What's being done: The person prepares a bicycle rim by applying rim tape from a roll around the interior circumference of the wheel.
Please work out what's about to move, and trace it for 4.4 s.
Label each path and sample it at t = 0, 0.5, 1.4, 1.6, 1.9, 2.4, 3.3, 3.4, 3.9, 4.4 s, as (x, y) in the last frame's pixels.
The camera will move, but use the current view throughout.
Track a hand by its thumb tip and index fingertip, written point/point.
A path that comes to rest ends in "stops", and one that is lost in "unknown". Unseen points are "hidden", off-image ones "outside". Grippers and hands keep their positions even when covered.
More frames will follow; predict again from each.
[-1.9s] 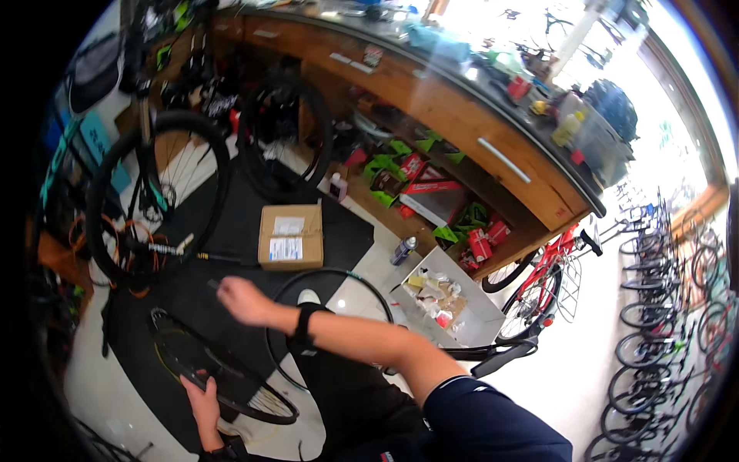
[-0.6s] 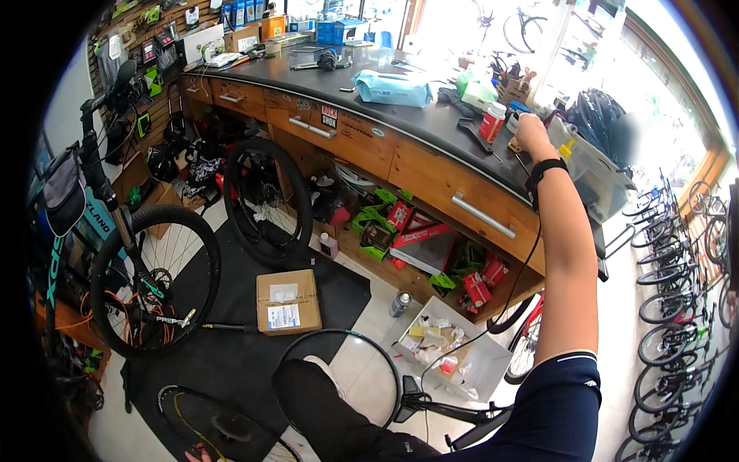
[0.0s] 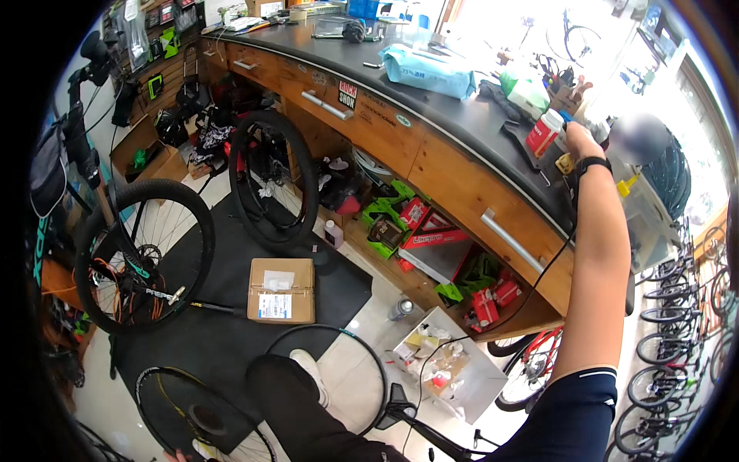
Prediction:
black bicycle wheel without tire: (206, 420) (207, 426) (206, 452) (209, 457) (204, 453) outside stops
roll of black rim tape: (574, 125) (597, 71) outside outside outside outside outside stops
left hand: (180, 451)/(164, 445) (189, 458)/(173, 452) (216, 458)/(217, 461) outside outside outside outside stops
right hand: (572, 142)/(569, 137) (580, 80)/(579, 72) outside/(149, 461) outside outside outside outside stops

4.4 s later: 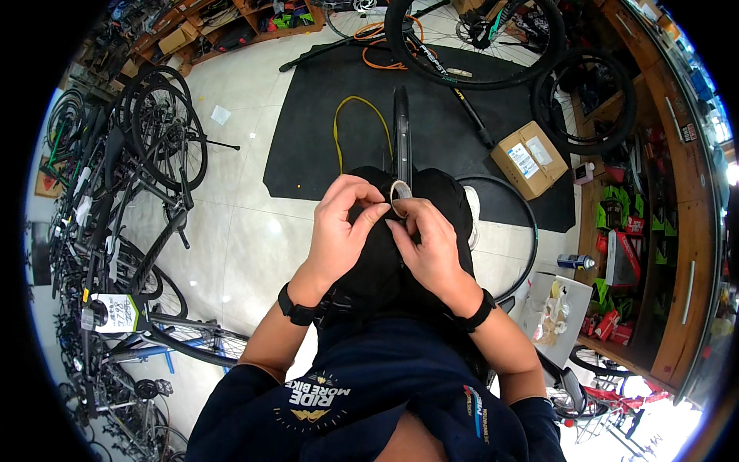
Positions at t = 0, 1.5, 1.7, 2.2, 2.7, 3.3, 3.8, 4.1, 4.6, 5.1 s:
left hand: (383, 206)/(380, 196) (375, 202)/(370, 193) (372, 203)/(370, 191) (371, 201)/(368, 195) (370, 199)/(365, 198) (371, 203)/(367, 192) (378, 198)/(373, 191) (381, 200)/(378, 195) (391, 204)/(386, 190) (400, 191)/(396, 184)
right hand: (392, 224)/(398, 206) (385, 226)/(392, 207) (388, 220)/(394, 202) (384, 225)/(390, 207) (379, 229)/(385, 212) (382, 225)/(388, 207) (387, 221)/(392, 205) (391, 221)/(397, 206) (401, 219)/(405, 208) (405, 208)/(416, 211)

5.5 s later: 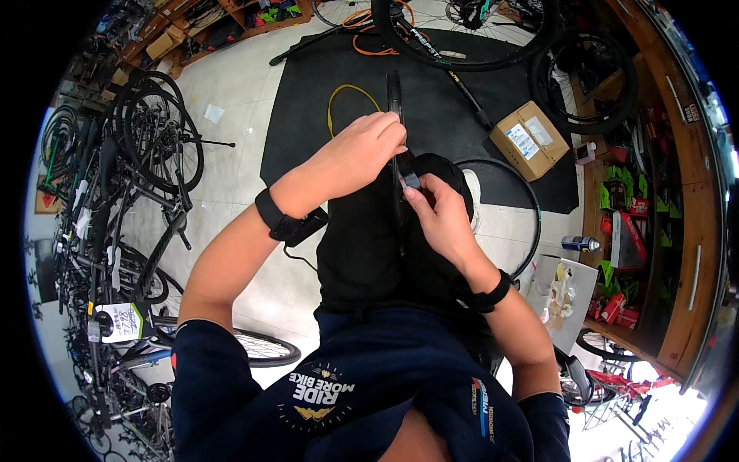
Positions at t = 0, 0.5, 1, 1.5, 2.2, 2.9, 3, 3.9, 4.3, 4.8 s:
roll of black rim tape: (410, 182) (404, 161) (399, 148) (398, 133) (401, 130) (398, 132) (397, 133) (402, 132) (407, 155) (400, 173)
left hand: (402, 149)/(395, 142) (405, 110)/(398, 101) (401, 103)/(393, 96) (398, 98)/(390, 95) (401, 95)/(392, 93) (373, 121)/(394, 105) (376, 122)/(395, 103) (380, 124)/(397, 98) (381, 115)/(400, 97) (382, 112)/(395, 92)
right hand: (407, 194)/(417, 193) (396, 166)/(408, 172) (394, 151)/(401, 157) (396, 133)/(403, 143) (398, 126)/(404, 137) (396, 128)/(401, 138) (395, 129)/(400, 138) (400, 126)/(404, 142) (406, 151)/(406, 169) (398, 172)/(401, 195)

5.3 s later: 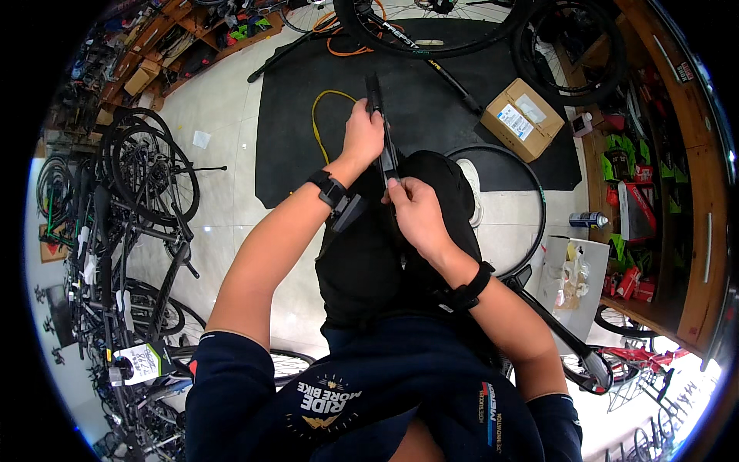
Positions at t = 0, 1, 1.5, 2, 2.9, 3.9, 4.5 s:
black bicycle wheel without tire: (386, 159) (382, 158) (381, 156) (387, 167) (385, 169) (363, 167) (363, 173)
roll of black rim tape: (391, 179) (398, 212) (399, 210) (399, 211) (397, 188) (384, 188) (402, 224)
left hand: (378, 111)/(368, 100) (370, 90)/(374, 90) (367, 88)/(358, 81) (372, 148)/(384, 124) (370, 137)/(373, 121) (344, 119)/(352, 107) (347, 118)/(353, 106)
right hand: (390, 180)/(388, 199) (396, 209)/(398, 233) (397, 206)/(397, 231) (396, 209)/(396, 234) (395, 192)/(396, 200) (384, 189)/(388, 201) (399, 221)/(401, 237)

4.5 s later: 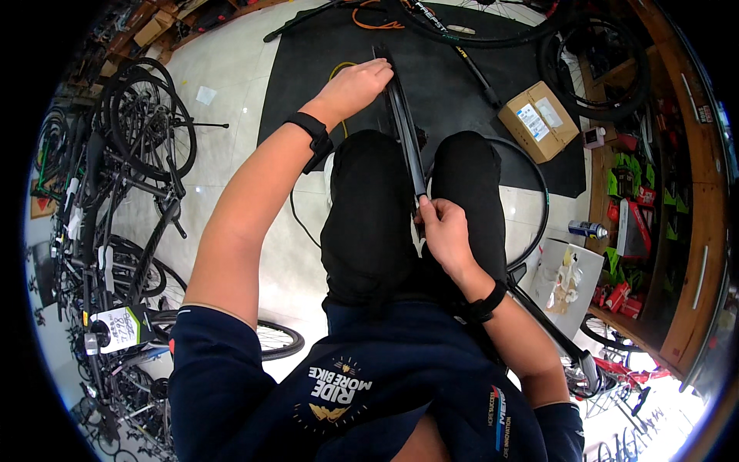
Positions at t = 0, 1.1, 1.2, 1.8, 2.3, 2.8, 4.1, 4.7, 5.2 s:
black bicycle wheel without tire: (403, 139) (419, 144) (420, 143) (407, 127) stops
roll of black rim tape: (423, 201) (422, 187) (423, 183) (418, 143) (423, 183) (419, 173) (418, 159) (412, 140) (423, 176)
left hand: (380, 84)/(389, 73) (408, 149)/(416, 123) (409, 144)/(417, 118) (388, 79)/(396, 64) (384, 78)/(392, 63) (378, 88)/(388, 64) (391, 123)/(397, 111) (375, 91)/(385, 70) (374, 79)/(384, 60)
right hand: (421, 198)/(419, 215) (420, 185)/(414, 207) (421, 181)/(415, 203) (416, 142)/(412, 158) (422, 181)/(418, 195) (418, 170)/(414, 189) (417, 156)/(414, 177) (412, 140)/(407, 155) (424, 175)/(421, 188)

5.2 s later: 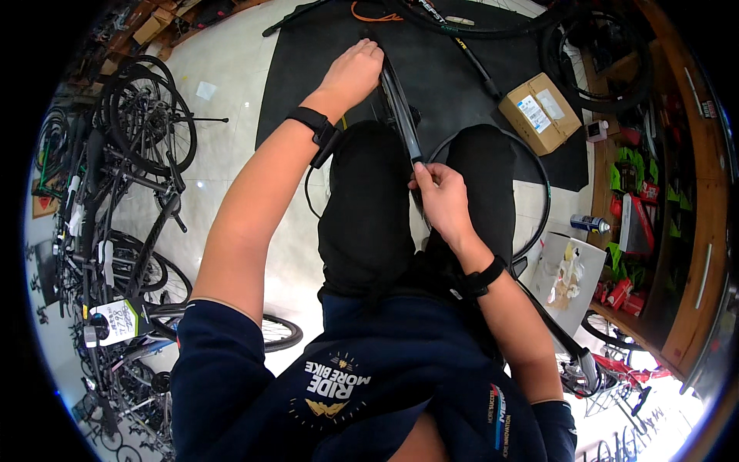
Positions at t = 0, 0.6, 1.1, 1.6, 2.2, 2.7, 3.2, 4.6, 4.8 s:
black bicycle wheel without tire: (401, 120) (403, 118) (397, 125) (400, 123) (392, 115) (391, 113) (386, 106) (393, 105) (394, 120)
roll of black rim tape: (417, 165) (423, 165) (413, 168) (408, 149) (410, 153) (411, 166) (412, 151) (406, 134) (402, 122)
left hand: (368, 69)/(377, 50) (370, 74)/(374, 51) (376, 106)/(380, 83) (383, 106)/(384, 81) (359, 68)/(363, 50) (359, 69)/(365, 48) (357, 74)/(359, 48) (380, 98)/(381, 79) (368, 88)/(372, 72)
right hand: (417, 164)/(415, 178) (423, 163)/(421, 184) (412, 166)/(410, 189) (408, 151)/(405, 168) (410, 154)/(408, 165) (411, 163)/(411, 180) (412, 148)/(411, 170) (405, 130)/(405, 158) (398, 117)/(401, 147)

